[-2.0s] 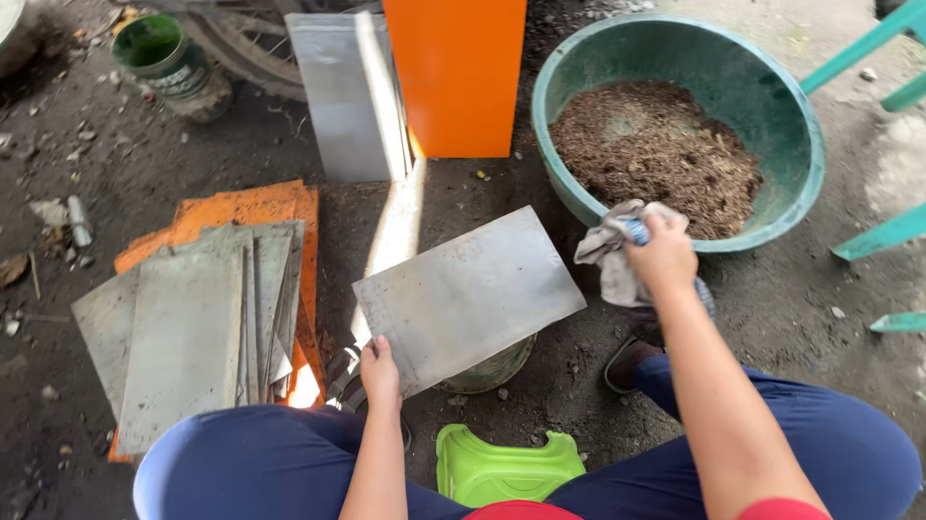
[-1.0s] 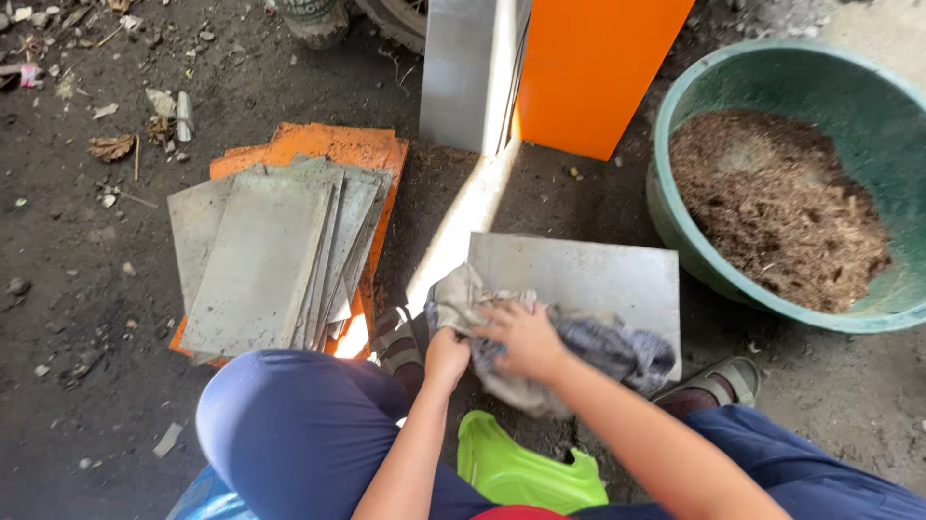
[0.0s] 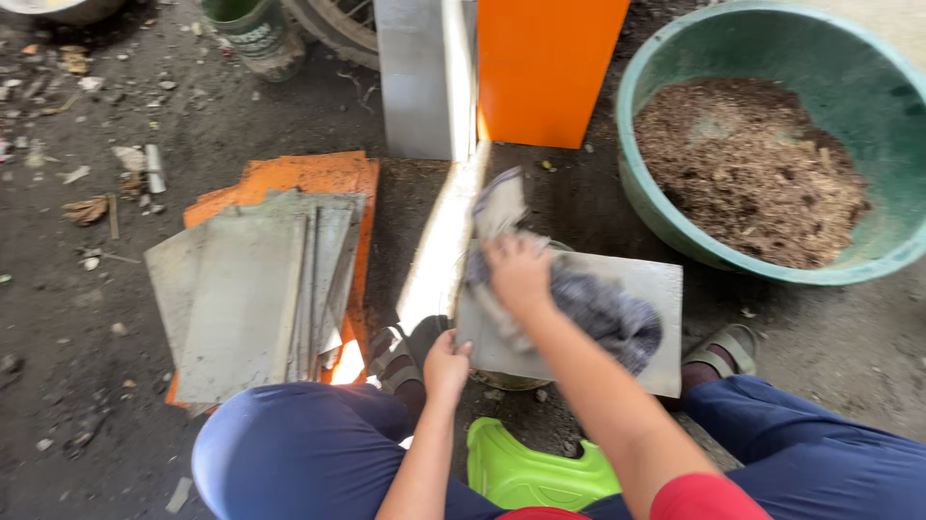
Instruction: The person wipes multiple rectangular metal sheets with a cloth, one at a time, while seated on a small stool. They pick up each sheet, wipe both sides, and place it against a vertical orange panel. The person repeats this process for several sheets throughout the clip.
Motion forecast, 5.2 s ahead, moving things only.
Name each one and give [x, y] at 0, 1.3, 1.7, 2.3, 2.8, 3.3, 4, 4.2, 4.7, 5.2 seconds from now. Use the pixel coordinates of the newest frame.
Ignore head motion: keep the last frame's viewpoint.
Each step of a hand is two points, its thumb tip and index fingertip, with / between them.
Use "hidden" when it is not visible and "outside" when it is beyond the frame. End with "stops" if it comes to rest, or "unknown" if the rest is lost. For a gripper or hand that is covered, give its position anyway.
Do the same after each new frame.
gray rectangular metal sheet: [570, 318] [518, 303] [536, 296] [534, 292] [520, 277] [541, 272] [535, 280] [529, 278] [529, 278] [540, 274]
beige and blue-gray cloth: [553, 289] [607, 281] [527, 350] [682, 352] [638, 295] [524, 330] [670, 316] [588, 302] [673, 316] [521, 304]
left hand: [467, 344]/[460, 332] [425, 314]/[422, 307] [430, 327]/[430, 314] [424, 296]/[418, 293] [432, 306]/[431, 297] [438, 315]/[442, 308] [465, 292]/[467, 276] [516, 289]/[542, 288] [505, 319]/[489, 293] [459, 346]/[455, 331]
right hand: [499, 268]/[490, 242] [568, 286]/[561, 246] [494, 359]/[480, 327] [690, 308]/[686, 290] [638, 280]/[651, 244] [487, 366]/[461, 335] [686, 308]/[685, 274] [626, 321]/[628, 281] [687, 297]/[689, 268] [455, 332]/[452, 284]

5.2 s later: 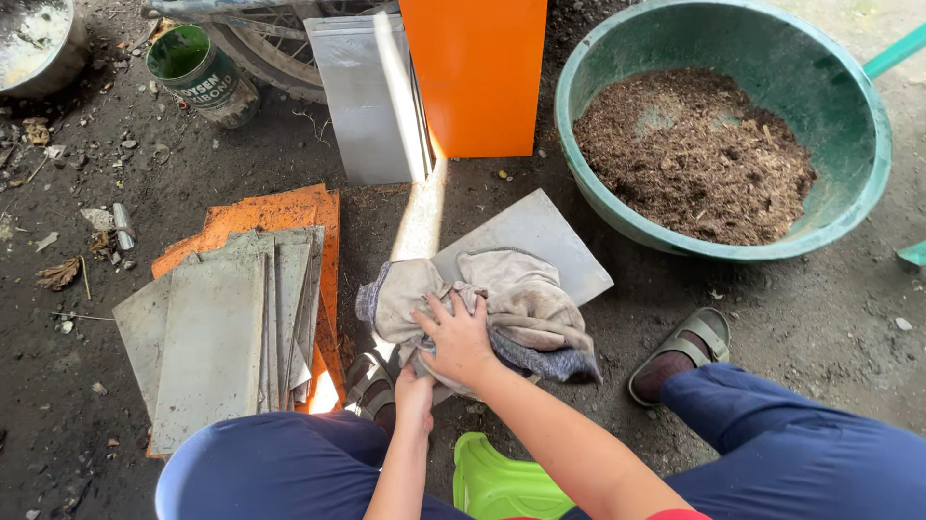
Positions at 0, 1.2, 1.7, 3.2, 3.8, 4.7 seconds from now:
gray rectangular metal sheet: [506, 282] [496, 291] [498, 275] [487, 320] [476, 320] [487, 305]
beige and blue-gray cloth: [485, 315] [622, 303] [645, 299] [569, 268] [530, 275] [595, 191]
left hand: [436, 363]/[431, 349] [454, 372]/[440, 330] [424, 345]/[438, 312] [414, 356]/[410, 352] [409, 360]/[409, 356] [418, 345]/[417, 336]
right hand: [423, 351]/[415, 304] [620, 305]/[635, 285] [667, 289]/[687, 273] [521, 261]/[518, 228] [471, 276]/[460, 256] [636, 152]/[628, 125]

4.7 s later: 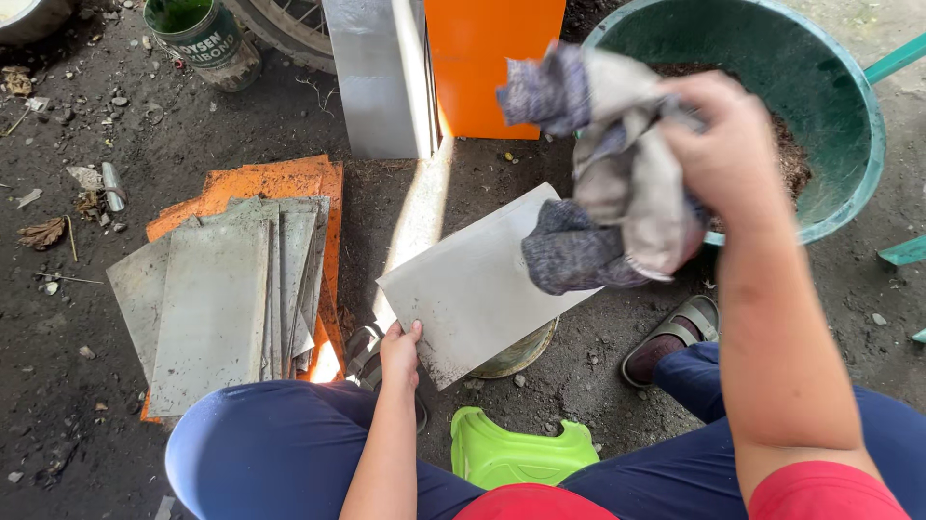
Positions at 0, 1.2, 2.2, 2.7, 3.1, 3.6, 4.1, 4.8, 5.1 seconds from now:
gray rectangular metal sheet: [489, 285] [513, 281] [472, 237] [477, 312] [476, 306] stops
beige and blue-gray cloth: [615, 170] [687, 255] [710, 224] [491, 285] [566, 236] [675, 181] [547, 275] [491, 319] [600, 270]
left hand: [418, 321]/[417, 312] [513, 289]/[534, 254] [330, 211]/[329, 205] [373, 315]/[377, 320] [381, 320]/[377, 330] [368, 313]/[384, 314] [380, 327]/[399, 324] [400, 331]/[407, 323] [394, 318]/[378, 311]
right hand: [659, 133]/[654, 106] [695, 228]/[701, 206] [740, 186]/[754, 159] [418, 321]/[406, 279] [548, 238]/[554, 218] [692, 131]/[696, 108] [536, 257]/[560, 227] [481, 337]/[469, 294] [613, 239]/[618, 217]

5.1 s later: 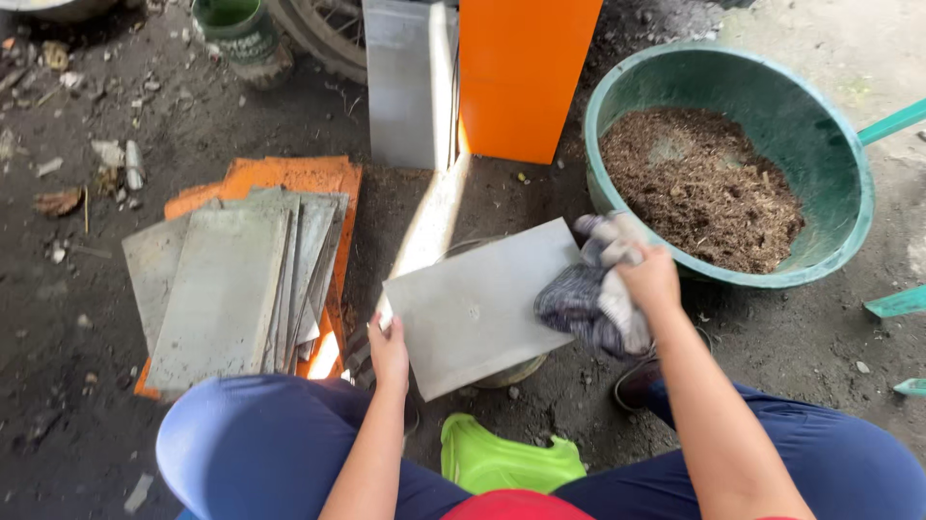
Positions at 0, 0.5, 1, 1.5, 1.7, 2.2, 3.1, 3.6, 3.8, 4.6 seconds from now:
gray rectangular metal sheet: [489, 308] [485, 319] [485, 319] [491, 308] [489, 306] [499, 296] [498, 297] [503, 291] [517, 261] [472, 327]
beige and blue-gray cloth: [600, 292] [563, 260] [527, 316] [568, 277] [558, 263] [482, 265] [611, 306] [587, 300] [666, 256] [631, 317]
left hand: [397, 319]/[381, 311] [498, 315]/[464, 281] [513, 292]/[490, 265] [423, 307]/[381, 297] [428, 343]/[405, 326] [432, 344]/[415, 330] [431, 337]/[411, 323] [416, 272]/[412, 267] [418, 254]/[414, 243] [362, 290]/[363, 280]
right hand: [616, 263]/[622, 243] [593, 241]/[582, 229] [549, 318]/[564, 260] [549, 297]/[577, 234] [517, 278]/[538, 226] [466, 283]/[476, 261] [578, 311]/[593, 285] [591, 297]/[604, 271] [673, 248]/[692, 217] [617, 309]/[624, 272]

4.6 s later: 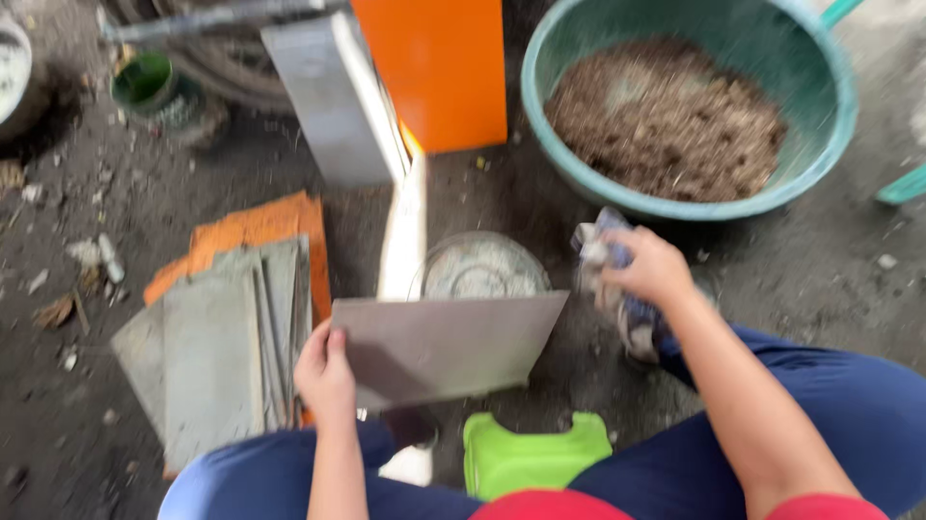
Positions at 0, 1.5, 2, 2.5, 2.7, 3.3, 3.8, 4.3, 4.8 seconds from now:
gray rectangular metal sheet: [441, 347] [431, 277] [485, 231] [482, 235] [468, 234] [477, 242] [477, 234] [470, 238] [403, 228]
beige and blue-gray cloth: [616, 282] [561, 235] [579, 166] [595, 154] [669, 142] [576, 199] [550, 276] [543, 261] [540, 285]
left hand: [337, 331]/[335, 320] [330, 315]/[321, 309] [430, 281]/[414, 251] [438, 227]/[432, 208] [406, 212]/[404, 192] [414, 218]/[374, 185] [504, 201]/[481, 188] [488, 211]/[465, 198] [325, 236]/[325, 212]
right hand: [600, 278]/[598, 237] [563, 215]/[554, 175] [538, 195]/[499, 128] [595, 152]/[587, 101] [711, 115]/[720, 60] [577, 184]/[583, 108] [546, 256]/[556, 218] [541, 250]/[549, 211] [550, 266]/[551, 239]

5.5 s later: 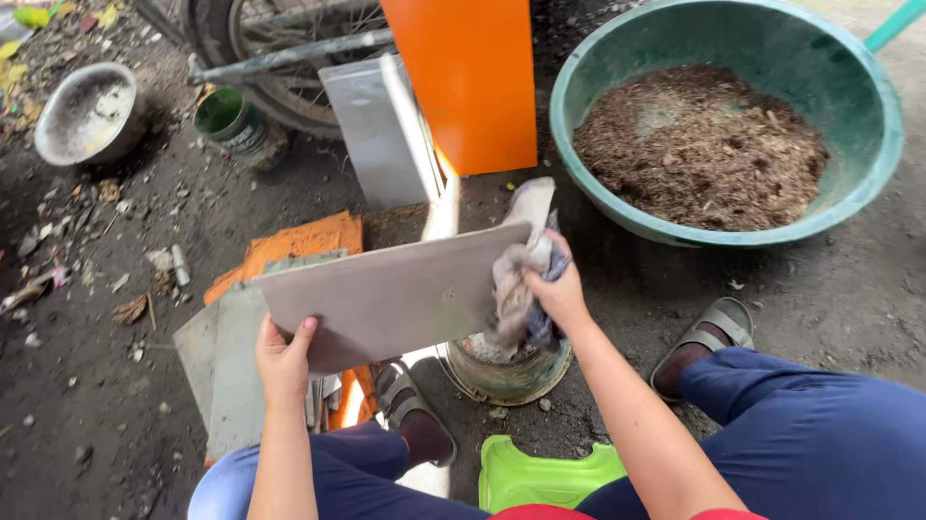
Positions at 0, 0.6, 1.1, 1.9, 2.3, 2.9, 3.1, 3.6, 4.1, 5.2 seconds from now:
gray rectangular metal sheet: [398, 299] [280, 135] [384, 149] [384, 136] stops
gray rectangular metal sheet: [243, 378] [243, 378] [243, 378] [243, 378] [257, 370] [261, 369] [252, 368] [132, 304] [483, 281] [497, 311]
beige and blue-gray cloth: [527, 277] [517, 304] [517, 322] [524, 311] [522, 307] [526, 304] [525, 304] [576, 267] [621, 223] [466, 333]
left hand: [313, 324]/[298, 306] [241, 146]/[233, 145] [372, 125]/[368, 122] [292, 187]/[295, 156] [242, 419]/[234, 420] [250, 438]/[250, 441] [233, 433]/[230, 434] [84, 396]/[68, 393] [401, 320]/[399, 319] [433, 357]/[430, 345]
right hand: [522, 271]/[538, 231] [490, 342]/[481, 295] [497, 369]/[487, 334] [505, 357]/[491, 314] [498, 338]/[490, 292] [504, 332]/[494, 287] [502, 332]/[492, 288] [584, 262]/[600, 224] [609, 215]/[622, 152] [450, 377]/[434, 350]

